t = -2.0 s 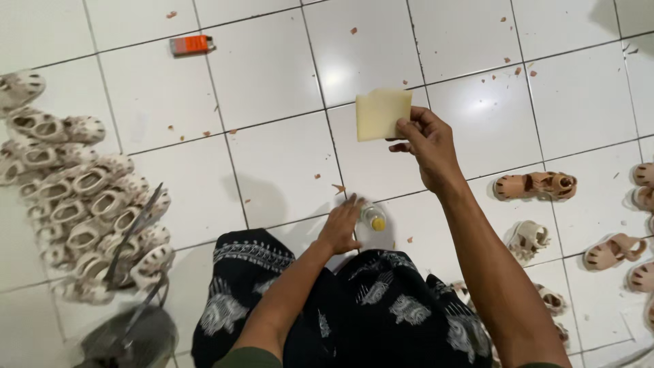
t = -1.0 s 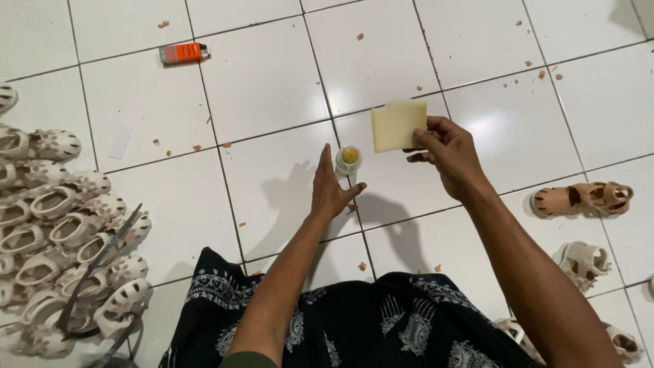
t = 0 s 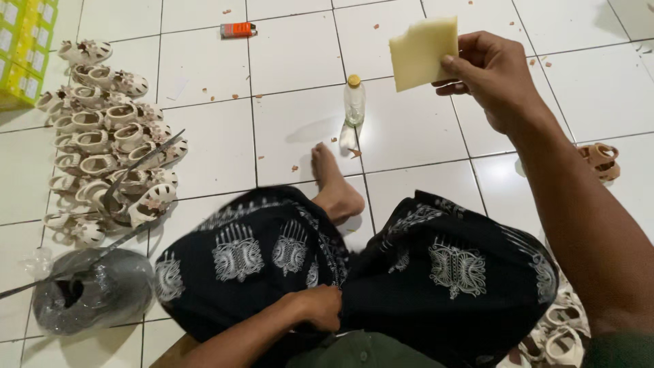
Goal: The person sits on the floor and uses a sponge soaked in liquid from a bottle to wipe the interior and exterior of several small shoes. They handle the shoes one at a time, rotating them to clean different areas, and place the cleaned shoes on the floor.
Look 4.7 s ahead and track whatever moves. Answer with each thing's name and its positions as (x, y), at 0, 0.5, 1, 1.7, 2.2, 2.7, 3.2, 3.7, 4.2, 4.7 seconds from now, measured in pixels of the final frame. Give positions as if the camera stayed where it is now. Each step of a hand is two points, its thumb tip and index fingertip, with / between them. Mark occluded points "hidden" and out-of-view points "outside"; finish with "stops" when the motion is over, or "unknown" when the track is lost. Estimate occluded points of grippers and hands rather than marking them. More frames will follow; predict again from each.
yellow sponge: (423, 53) (403, 49) (408, 72) (342, 121) (318, 90) (318, 90) (318, 90) (318, 90) (318, 90) (315, 104)
clear plastic bottle: (354, 102) (354, 102) (354, 102) (354, 102) (347, 112) (365, 120) (352, 132) (333, 136) (324, 132) (295, 144)
yellow bottle cap: (354, 81) (354, 81) (354, 81) (354, 81) (353, 93) (363, 100) (374, 109) (384, 116) (388, 136) (392, 154)
left hand: (327, 321)/(323, 317) (356, 157)/(345, 137) (385, 221)/(390, 204) (354, 148)/(340, 148) (360, 133)/(326, 97) (380, 134)/(361, 111) (365, 149)/(349, 129) (349, 148)/(331, 133) (338, 139)/(329, 123) (313, 151)/(294, 133)
right hand: (446, 58)/(444, 51) (435, 86)/(429, 80) (427, 130)/(424, 125) (365, 157)/(370, 142) (342, 98)/(356, 93) (372, 89)/(398, 113) (360, 117)/(367, 116) (378, 121)/(383, 108) (374, 139)/(378, 127) (326, 153)/(328, 135)

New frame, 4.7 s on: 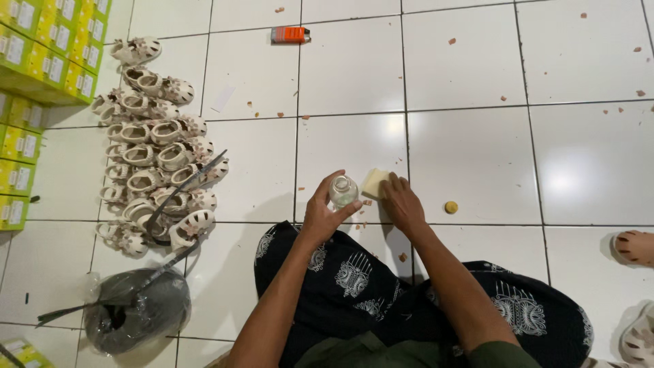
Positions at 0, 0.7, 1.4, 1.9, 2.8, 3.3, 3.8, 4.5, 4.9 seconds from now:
yellow sponge: (375, 184) (422, 197) (407, 251) (410, 269) (422, 269) (388, 253) (404, 187) (411, 166) (428, 178)
clear plastic bottle: (343, 192) (374, 178) (374, 180) (374, 180) (374, 180) (374, 180) (374, 180) (370, 187) (377, 188)
left hand: (362, 204)/(343, 173) (396, 184)/(377, 153) (413, 229)/(410, 224) (408, 216)/(407, 220) (294, 186)/(287, 187) (392, 242)/(401, 241) (396, 189)/(361, 143) (389, 206)/(373, 180) (386, 208)/(366, 188)
right hand: (375, 194)/(379, 174) (442, 200)/(441, 192) (418, 235)/(423, 218) (420, 233)/(423, 228) (447, 235)/(447, 229) (394, 264)/(395, 247) (411, 193)/(415, 176) (418, 167)/(416, 162) (428, 175)/(422, 169)

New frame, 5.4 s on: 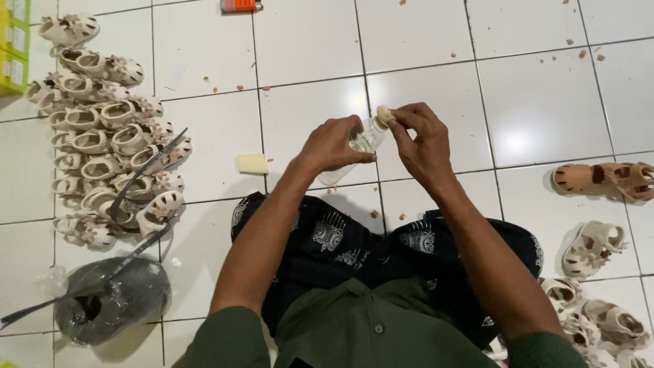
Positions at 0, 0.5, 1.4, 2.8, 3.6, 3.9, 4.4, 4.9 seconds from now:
yellow sponge: (385, 114) (400, 140) (392, 161) stops
clear plastic bottle: (355, 148) (355, 156) (364, 157) (317, 141) (312, 138) (310, 137) (311, 139) (314, 132)
yellow bottle cap: hidden hidden (399, 143) (318, 130) (309, 125) (305, 125) (307, 126) (311, 118)
pair of brown sandals: (604, 180) (604, 180) (604, 180) (604, 180) (612, 190) (609, 190) (619, 197) (616, 183)
cream flower sandal: (593, 249) (593, 249) (593, 249) (583, 246) (562, 242) stops
left hand: (374, 166)/(358, 136) (372, 167)/(351, 140) (383, 167)/(363, 137) (328, 145)/(300, 121) (318, 140)/(296, 116) (316, 142)/(294, 117) (317, 147)/(290, 119) (318, 163)/(279, 139)
right hand: (392, 122)/(390, 115) (399, 132)/(400, 131) (398, 155)/(403, 140) (579, 222)/(611, 221) (591, 174)/(650, 181) (590, 171)/outside (604, 189)/(620, 191) (590, 187)/(620, 179)

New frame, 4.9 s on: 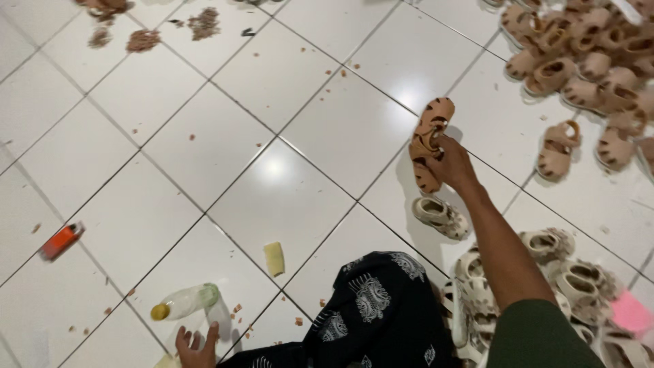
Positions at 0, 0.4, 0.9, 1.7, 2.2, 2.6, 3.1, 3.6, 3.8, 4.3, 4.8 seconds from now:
yellow sponge: (274, 258) (274, 258) (274, 258) (274, 258) (268, 260) (281, 269) (269, 312) (305, 305) (285, 296) (275, 312) (298, 329)
pair of brown sandals: (430, 143) (358, 25) hidden hidden hidden hidden hidden hidden hidden hidden hidden
cream flower sandal: (440, 217) (440, 217) (432, 215) outside outside outside outside outside outside outside outside
left hand: (217, 309)/(174, 315) (214, 316)/(171, 325) (241, 328)/(233, 318) outside/(245, 337) outside/(244, 354) outside/(243, 345) (230, 359)/(266, 332) outside/(288, 362) (258, 366)/(302, 361) outside/(226, 332) outside/(204, 323)
right hand: (419, 157)/(431, 138) (351, 23)/outside (430, 224)/(439, 210) (309, 259)/(310, 244) (268, 277)/(257, 236) (284, 262)/(279, 247) (274, 315)/(269, 298) (310, 314)/(303, 290) (287, 304)/(288, 278) (278, 319)/(280, 292) (306, 333)/(302, 303)

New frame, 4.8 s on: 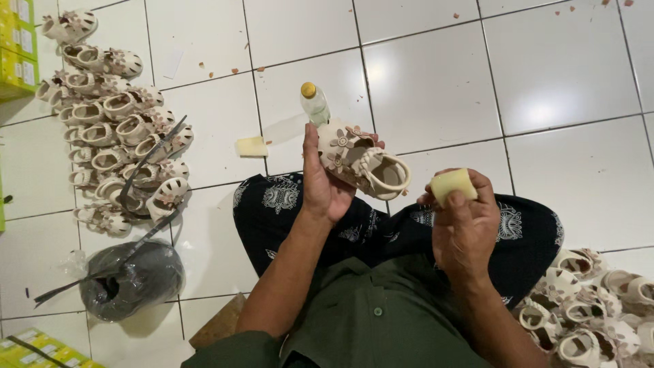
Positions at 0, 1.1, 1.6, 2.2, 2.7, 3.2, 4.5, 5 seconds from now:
yellow sponge: (453, 186) (425, 202) (421, 209) (417, 203) (393, 226) (472, 119) (635, 324) (609, 267)
cream flower sandal: (362, 160) (350, 173) (352, 174) (361, 177) (360, 172) (464, 100) (468, 68) (468, 68)
cream flower sandal: hidden hidden hidden hidden hidden (612, 311) (599, 296) (516, 223)
left hand: (305, 127)/(356, 129) (275, 143)/(345, 131) (275, 148)/(345, 137) (285, 153)/(350, 143) (314, 142)/(358, 141) (352, 158)/(369, 166) (527, 245)/(530, 254) (488, 187)/(526, 200)
right hand: (458, 193)/(458, 172) (410, 209)/(422, 191) (409, 218)/(416, 196) (399, 208)/(409, 194) (391, 245)/(393, 222) (456, 126)/(464, 122) (624, 324)/(619, 313) (610, 276)/(581, 248)

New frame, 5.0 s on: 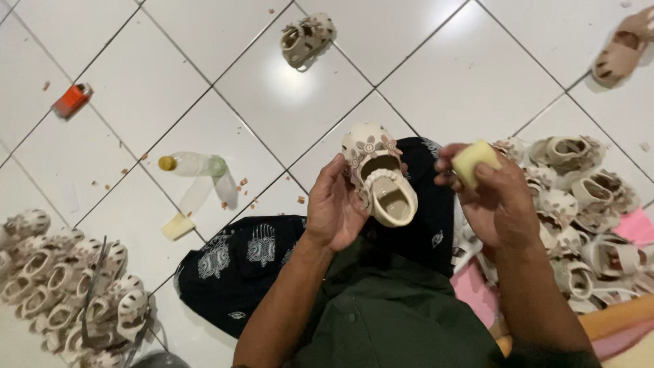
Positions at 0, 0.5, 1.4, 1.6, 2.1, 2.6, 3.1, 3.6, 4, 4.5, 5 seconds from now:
yellow sponge: (475, 164) (424, 195) (408, 187) (399, 178) (392, 170) (383, 165) (396, 168) (412, 185) (542, 176) (515, 149) (392, 145)
cream flower sandal: (378, 174) (334, 153) (330, 145) (332, 146) (334, 144) (339, 145) (333, 147) (312, 129) (300, 83) (309, 61) (309, 61)
cream flower sandal: (508, 151) (508, 151) (508, 151) (508, 151) (508, 151) (508, 151) (508, 151) (508, 151) (508, 151) (486, 152) (336, 168)
left hand: (339, 156)/(382, 144) (298, 141)/(327, 116) (290, 143)/(316, 120) (293, 147)/(319, 125) (301, 146)/(315, 123) (307, 145)/(319, 124) (299, 145)/(321, 127) (276, 124)/(308, 113) (275, 67)/(307, 69) (328, 125)/(333, 116) (294, 165)/(344, 131)
right hand: (481, 170)/(456, 155) (418, 203)/(413, 183) (398, 194)/(399, 182) (390, 187)/(394, 174) (378, 178)/(382, 168) (375, 183)/(377, 168) (382, 175)/(386, 164) (405, 200)/(407, 182) (528, 179)/(539, 172) (512, 147)/(509, 144) (390, 141)/(370, 134)

